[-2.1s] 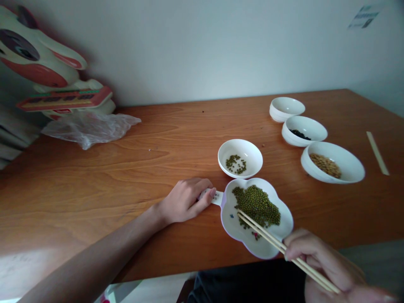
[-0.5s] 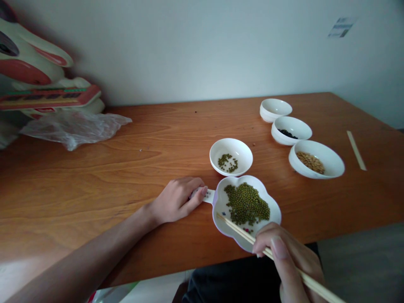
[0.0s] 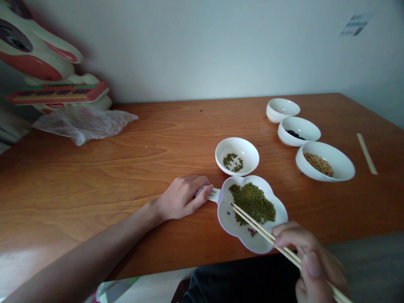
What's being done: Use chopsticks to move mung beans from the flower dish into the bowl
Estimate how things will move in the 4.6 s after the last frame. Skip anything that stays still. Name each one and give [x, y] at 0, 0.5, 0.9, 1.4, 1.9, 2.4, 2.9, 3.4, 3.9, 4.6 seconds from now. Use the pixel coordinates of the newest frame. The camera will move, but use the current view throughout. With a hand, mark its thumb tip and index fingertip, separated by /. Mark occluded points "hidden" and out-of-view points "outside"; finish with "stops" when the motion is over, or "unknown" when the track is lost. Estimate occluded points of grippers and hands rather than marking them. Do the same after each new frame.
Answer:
pair of wooden chopsticks: [282, 247] [276, 251] [278, 243] [276, 247] [273, 245] [273, 245] [281, 245] [281, 250] [278, 249] [284, 251]
right hand: [311, 256]/[279, 250] [284, 242]/[263, 254] [336, 268]/[273, 246] [305, 258]/[269, 247] [313, 269]/[265, 244] [298, 250]/[264, 243] [335, 270]/[275, 248] [308, 261]/[271, 248] [283, 238]/[270, 251] [318, 255]/[269, 248]

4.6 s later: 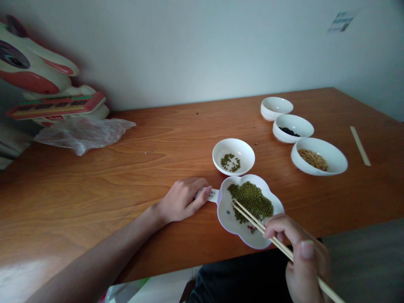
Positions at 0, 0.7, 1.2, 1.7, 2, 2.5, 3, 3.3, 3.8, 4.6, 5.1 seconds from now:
pair of wooden chopsticks: [280, 245] [288, 238] [304, 212] [285, 232] [279, 235] [279, 237] [282, 238] [289, 235] [280, 238] [279, 240] [302, 226]
right hand: [310, 246]/[268, 243] [368, 264]/[285, 243] [394, 224]/[291, 201] [328, 238]/[276, 232] [312, 238]/[268, 234] [303, 232]/[266, 236] [336, 252]/[270, 238] [377, 267]/[283, 239] [333, 253]/[266, 236] [338, 264]/[266, 239] outside/[306, 234]

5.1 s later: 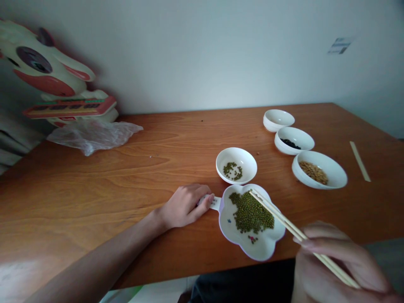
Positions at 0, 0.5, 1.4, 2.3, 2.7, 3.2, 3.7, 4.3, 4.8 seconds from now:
pair of wooden chopsticks: [303, 239] [305, 239] [292, 250] [307, 259] [324, 239] [327, 258] [323, 270] [304, 271] [297, 269]
right hand: outside/[306, 247] outside/[300, 240] [362, 278]/[279, 249] [388, 288]/[285, 253] outside/[286, 221] [396, 269]/[298, 245] [393, 286]/[302, 269] [347, 278]/[280, 271] [326, 262]/[277, 269]

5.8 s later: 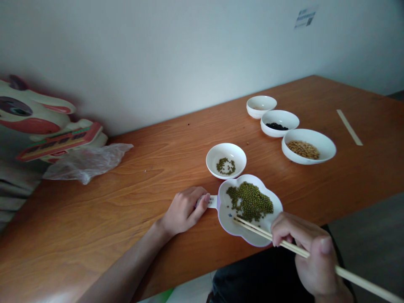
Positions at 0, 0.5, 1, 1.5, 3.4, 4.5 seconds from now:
pair of wooden chopsticks: [295, 248] [303, 253] [299, 249] [297, 247] [281, 242] [277, 247]
right hand: [331, 247]/[281, 253] [359, 255]/[292, 261] [354, 255]/[286, 252] [340, 250]/[282, 250] [351, 272]/[280, 250] [310, 246]/[271, 255]

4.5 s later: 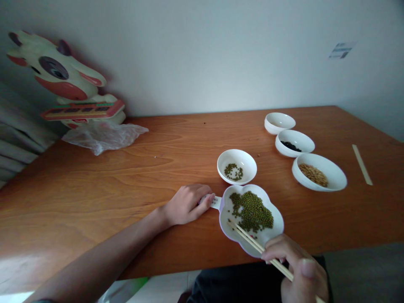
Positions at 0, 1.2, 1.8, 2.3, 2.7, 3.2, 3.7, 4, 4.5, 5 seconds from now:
pair of wooden chopsticks: [274, 261] hidden [310, 262] [332, 262] [334, 198] [307, 178] [298, 196] [303, 196] [316, 194] [311, 207]
left hand: [213, 198]/[210, 203] [213, 198]/[208, 204] [213, 197]/[208, 203] [214, 196]/[209, 200] [217, 192]/[209, 197] [219, 188]/[212, 194] [216, 187]/[211, 195] [217, 194]/[212, 197] [215, 212]/[215, 198] [215, 210]/[213, 200]

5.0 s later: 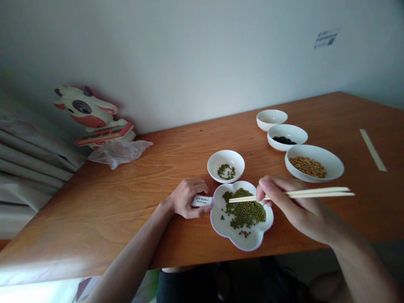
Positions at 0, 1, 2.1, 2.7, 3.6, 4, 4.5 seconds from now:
pair of wooden chopsticks: [287, 194] [306, 197] [273, 206] [275, 202] [286, 211] [279, 208] [274, 209]
right hand: [262, 186]/[264, 205] [303, 173]/[290, 204] [253, 191]/[255, 214] [260, 183]/[254, 212] [253, 199]/[253, 209] [253, 194]/[254, 213] [251, 193]/[253, 216]

